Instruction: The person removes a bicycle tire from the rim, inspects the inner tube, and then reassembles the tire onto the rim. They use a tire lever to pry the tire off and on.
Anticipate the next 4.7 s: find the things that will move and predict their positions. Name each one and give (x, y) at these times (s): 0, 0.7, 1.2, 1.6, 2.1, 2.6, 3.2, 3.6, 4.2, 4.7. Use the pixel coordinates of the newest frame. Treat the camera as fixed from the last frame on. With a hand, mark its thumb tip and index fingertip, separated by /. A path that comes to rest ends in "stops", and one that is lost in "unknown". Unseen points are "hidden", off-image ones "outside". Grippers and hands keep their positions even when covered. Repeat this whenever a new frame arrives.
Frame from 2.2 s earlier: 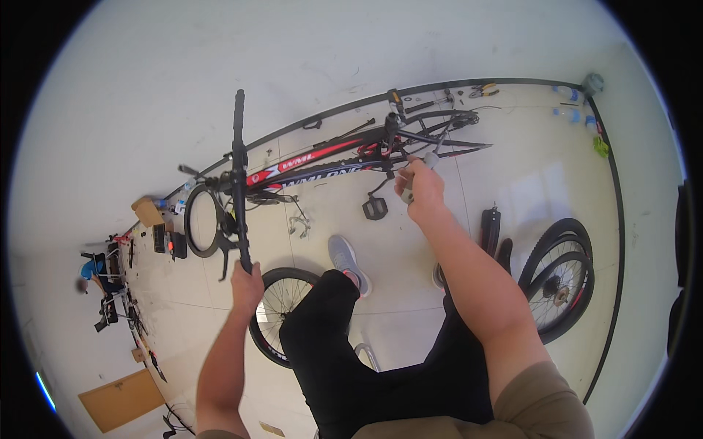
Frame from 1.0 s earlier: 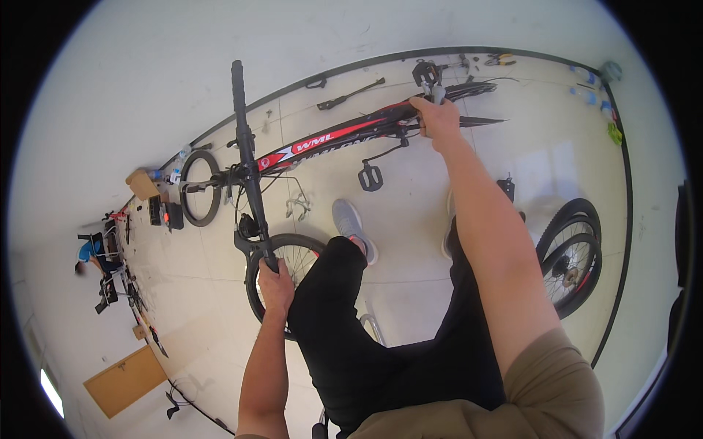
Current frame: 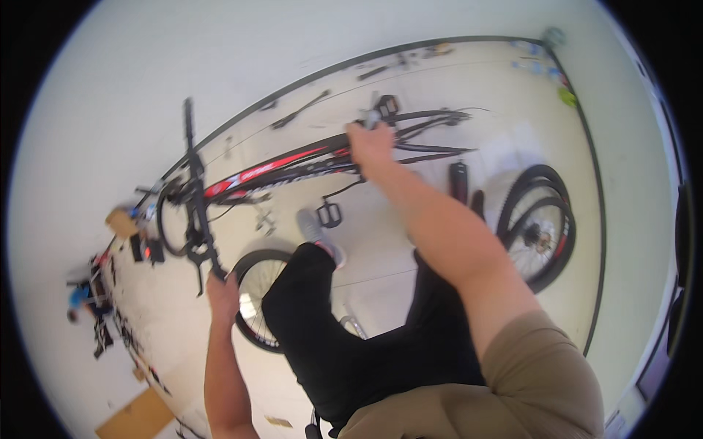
gray electric screwdriver: (371, 119) (364, 123) (365, 120) (363, 121) (309, 156) (317, 147) (324, 156) (296, 208) (308, 184) (308, 184)
left hand: (231, 275)/(226, 276) (225, 280)/(222, 280) (220, 279)/(219, 279) (219, 280)/(219, 278) (220, 279)/(221, 278) (223, 272)/(221, 270) stops
right hand: (350, 127)/(361, 133) (344, 122)/(354, 129) (343, 121)/(353, 128) (343, 123)/(350, 126) (307, 170)/(312, 151) (317, 166)/(315, 152) (326, 178)/(322, 169) (300, 218)/(303, 220) (313, 198)/(312, 190) (314, 198)/(311, 193)

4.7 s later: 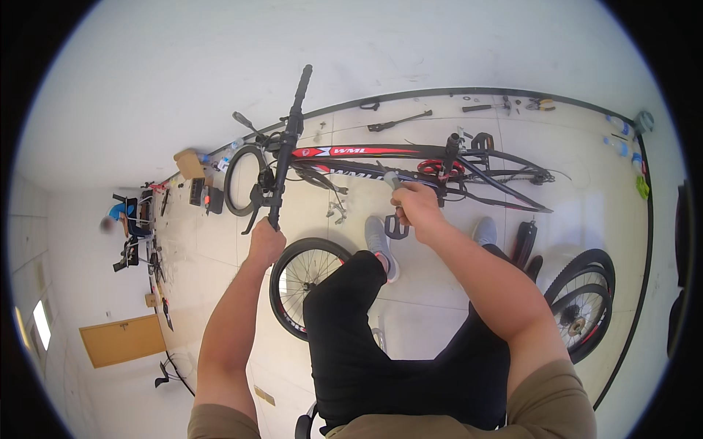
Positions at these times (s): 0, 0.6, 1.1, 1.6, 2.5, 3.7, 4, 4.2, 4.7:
gray electric screwdriver: (393, 182) (436, 140) (485, 136) (476, 136) (483, 127) (480, 142) (477, 143) (478, 142) (483, 138)
right hand: (394, 196)/(392, 191) (433, 152)/(432, 152) (467, 129)/(467, 138) (460, 126)/(461, 136) (463, 132)/(466, 127) (462, 142)/(463, 143) (460, 142)/(461, 143) (460, 141)/(460, 142) (462, 140)/(467, 142)

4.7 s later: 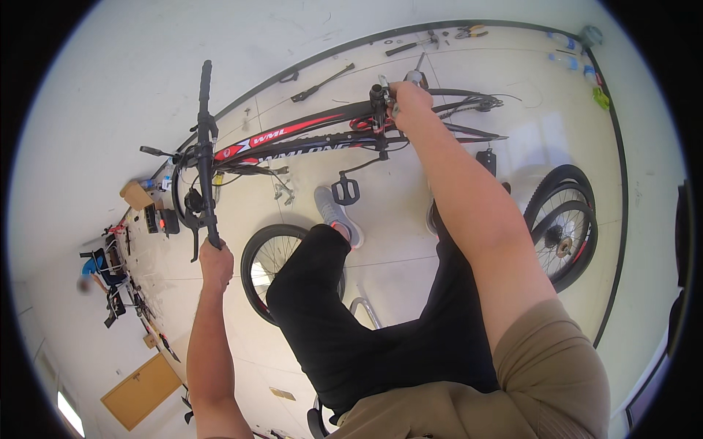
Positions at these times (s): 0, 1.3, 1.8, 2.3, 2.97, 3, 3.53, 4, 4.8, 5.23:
black and red bicycle frame: (308, 134) (304, 138) (305, 137) (298, 139) (307, 136) (309, 136) (296, 138) (273, 119) (294, 128) (188, 182)
gray electric screwdriver: (413, 79) (405, 77) (386, 75) (380, 80) (447, 115) (450, 116) (449, 111) (466, 38) (202, 234) (201, 215)
left hand: (222, 244)/(224, 246) (217, 238)/(220, 240) (217, 236)/(219, 240) (221, 239)/(223, 242) (222, 240)/(223, 241) (222, 240)/(223, 241) (223, 243)/(222, 240) (264, 248)/(262, 244) (310, 219)/(303, 211) (262, 239)/(257, 234)
right hand: (390, 88)/(397, 88) (383, 85)/(386, 83) (373, 90)/(380, 89) (366, 94)/(376, 88) (441, 113)/(441, 116) (443, 114)/(442, 118) (450, 100)/(446, 96) (436, 19)/(440, 6) (197, 225)/(178, 216) (191, 225)/(185, 222)

